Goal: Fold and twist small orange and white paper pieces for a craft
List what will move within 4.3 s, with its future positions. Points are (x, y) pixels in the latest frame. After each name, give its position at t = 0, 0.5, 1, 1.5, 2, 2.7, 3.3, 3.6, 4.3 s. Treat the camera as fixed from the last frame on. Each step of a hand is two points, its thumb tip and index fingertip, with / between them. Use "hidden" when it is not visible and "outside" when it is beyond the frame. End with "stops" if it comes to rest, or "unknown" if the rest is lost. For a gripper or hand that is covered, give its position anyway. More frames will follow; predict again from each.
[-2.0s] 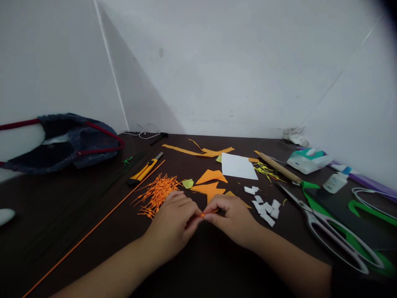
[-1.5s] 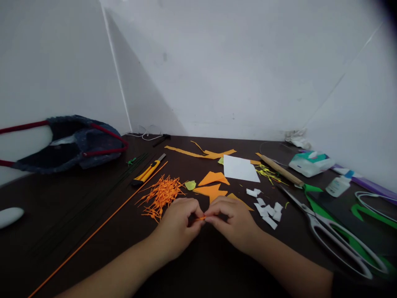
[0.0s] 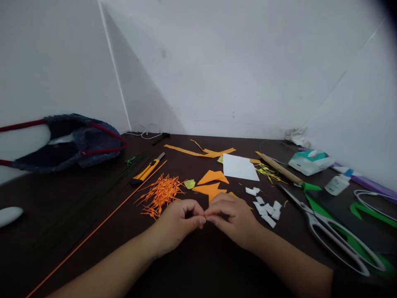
small twisted orange paper piece: (204, 216) (206, 214) (204, 213) (201, 213) (205, 212) (204, 210) (209, 203) (211, 205) (209, 208)
left hand: (206, 219)/(204, 226) (208, 220)/(208, 220) (202, 214)/(200, 223) (200, 213)/(199, 221) (205, 212)/(205, 223) (202, 213)/(200, 220) (204, 208)/(203, 218) (208, 212)/(205, 220) (209, 214)/(209, 225)
right hand: (210, 216)/(205, 219) (210, 215)/(206, 216) (209, 215)/(207, 215) (209, 214)/(205, 213) (211, 213)/(204, 217) (209, 212)/(205, 210) (214, 202)/(208, 195) (210, 211)/(206, 200) (211, 210)/(209, 208)

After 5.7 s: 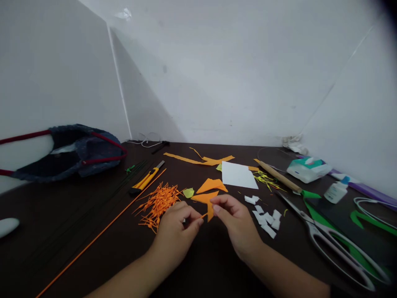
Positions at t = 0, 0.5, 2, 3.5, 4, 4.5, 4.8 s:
small twisted orange paper piece: (210, 211) (205, 220) (207, 220) (201, 224) (196, 240) (204, 223) (205, 222)
left hand: (200, 220)/(200, 228) (203, 223)/(204, 229) (206, 224)/(207, 233) (204, 228)/(196, 232) (208, 224)/(207, 224) (209, 226)/(201, 231) (208, 223)/(199, 230)
right hand: (215, 209)/(212, 205) (208, 221)/(203, 221) (210, 216)/(211, 224) (204, 217)/(205, 220) (207, 215)/(209, 219) (206, 218)/(207, 222) (206, 215)/(210, 223)

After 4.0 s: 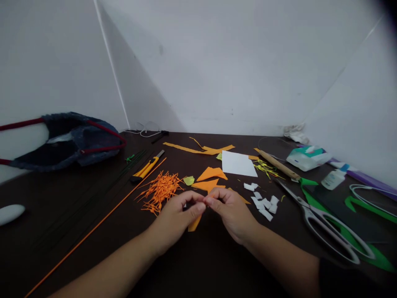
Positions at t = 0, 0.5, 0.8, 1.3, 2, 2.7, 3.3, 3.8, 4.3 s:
small twisted orange paper piece: (196, 220) (204, 206) (205, 205) (208, 202) (209, 212) (210, 210) (212, 206) stops
left hand: (207, 206)/(206, 206) (209, 208)/(200, 213) (207, 206)/(199, 212) (212, 208)/(201, 211) (215, 215)/(211, 227) (214, 213)/(215, 228) (213, 212)/(217, 223) stops
right hand: (207, 198)/(209, 202) (205, 201)/(206, 204) (206, 198)/(210, 205) (210, 199)/(203, 194) (205, 198)/(217, 205) (206, 199)/(217, 204) (208, 194)/(216, 202) (212, 192)/(224, 203) (216, 193)/(215, 197)

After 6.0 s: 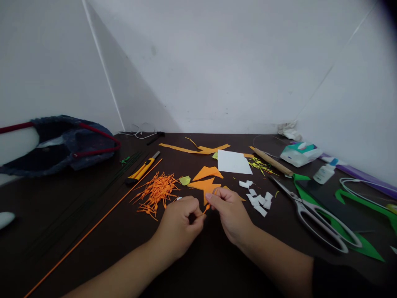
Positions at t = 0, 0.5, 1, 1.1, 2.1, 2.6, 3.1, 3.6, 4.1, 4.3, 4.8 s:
small twisted orange paper piece: (208, 207) (208, 207) (208, 207) (207, 206) (201, 207) (203, 210) (203, 206) (206, 206) (202, 202) (200, 211) (201, 206)
left hand: (200, 214)/(198, 225) (209, 223)/(199, 220) (206, 207)/(211, 220) (205, 208)/(206, 219) (200, 211)/(193, 218) (200, 212)/(197, 219) (208, 213)/(206, 208) (202, 203)/(204, 218) (206, 207)/(197, 209) (203, 199)/(206, 213) (204, 208)/(197, 214)
right hand: (208, 194)/(219, 207) (209, 195)/(219, 208) (207, 196)/(218, 209) (207, 196)/(216, 208) (202, 200)/(209, 207) (204, 201)/(216, 210) (202, 202)/(213, 212) (201, 208)/(199, 211) (204, 197)/(204, 200) (205, 197)/(203, 202) (202, 201)/(200, 201)

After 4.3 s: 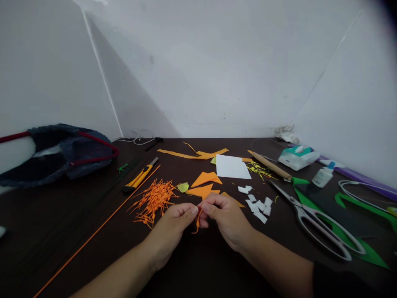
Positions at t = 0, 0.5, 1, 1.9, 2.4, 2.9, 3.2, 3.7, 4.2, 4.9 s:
small twisted orange paper piece: (198, 220) (199, 215) (200, 212) (205, 212) (202, 211) (198, 215) (202, 217) (197, 214) (194, 228) (193, 217)
left hand: (201, 207)/(205, 223) (202, 217)/(196, 224) (200, 218)/(199, 219) (201, 214)/(201, 221) (201, 212)/(197, 223) (203, 212)/(199, 226) (201, 221)/(200, 227) (198, 216)/(194, 226) (201, 225)/(198, 233) (188, 208)/(187, 215)
right hand: (203, 205)/(201, 211) (200, 209)/(198, 210) (202, 206)/(203, 210) (208, 197)/(210, 211) (204, 200)/(204, 206) (202, 205)/(209, 213) (201, 205)/(212, 217) (199, 212)/(197, 207) (196, 213)/(203, 217) (190, 226)/(194, 216)

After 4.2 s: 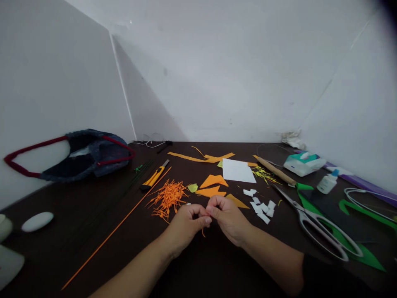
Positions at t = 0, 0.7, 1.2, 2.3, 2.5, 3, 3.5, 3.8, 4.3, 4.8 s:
small twisted orange paper piece: (205, 220) (205, 212) (206, 208) (207, 206) (210, 205) (210, 205) (210, 209) (208, 209) (209, 204) (209, 208)
left hand: (212, 219)/(209, 225) (201, 203)/(199, 210) (204, 206)/(203, 209) (205, 205)/(205, 207) (207, 207)/(208, 207) (202, 206)/(205, 199) (210, 208)/(212, 218) (206, 210)/(207, 216) (204, 209)/(203, 211) (207, 209)/(205, 213)
right hand: (207, 208)/(213, 212) (203, 218)/(206, 211) (209, 211)/(204, 208) (209, 204)/(212, 210) (212, 203)/(215, 210) (215, 199)/(219, 208) (212, 206)/(215, 214) (211, 203)/(215, 212) (216, 197)/(215, 204) (211, 204)/(209, 205)

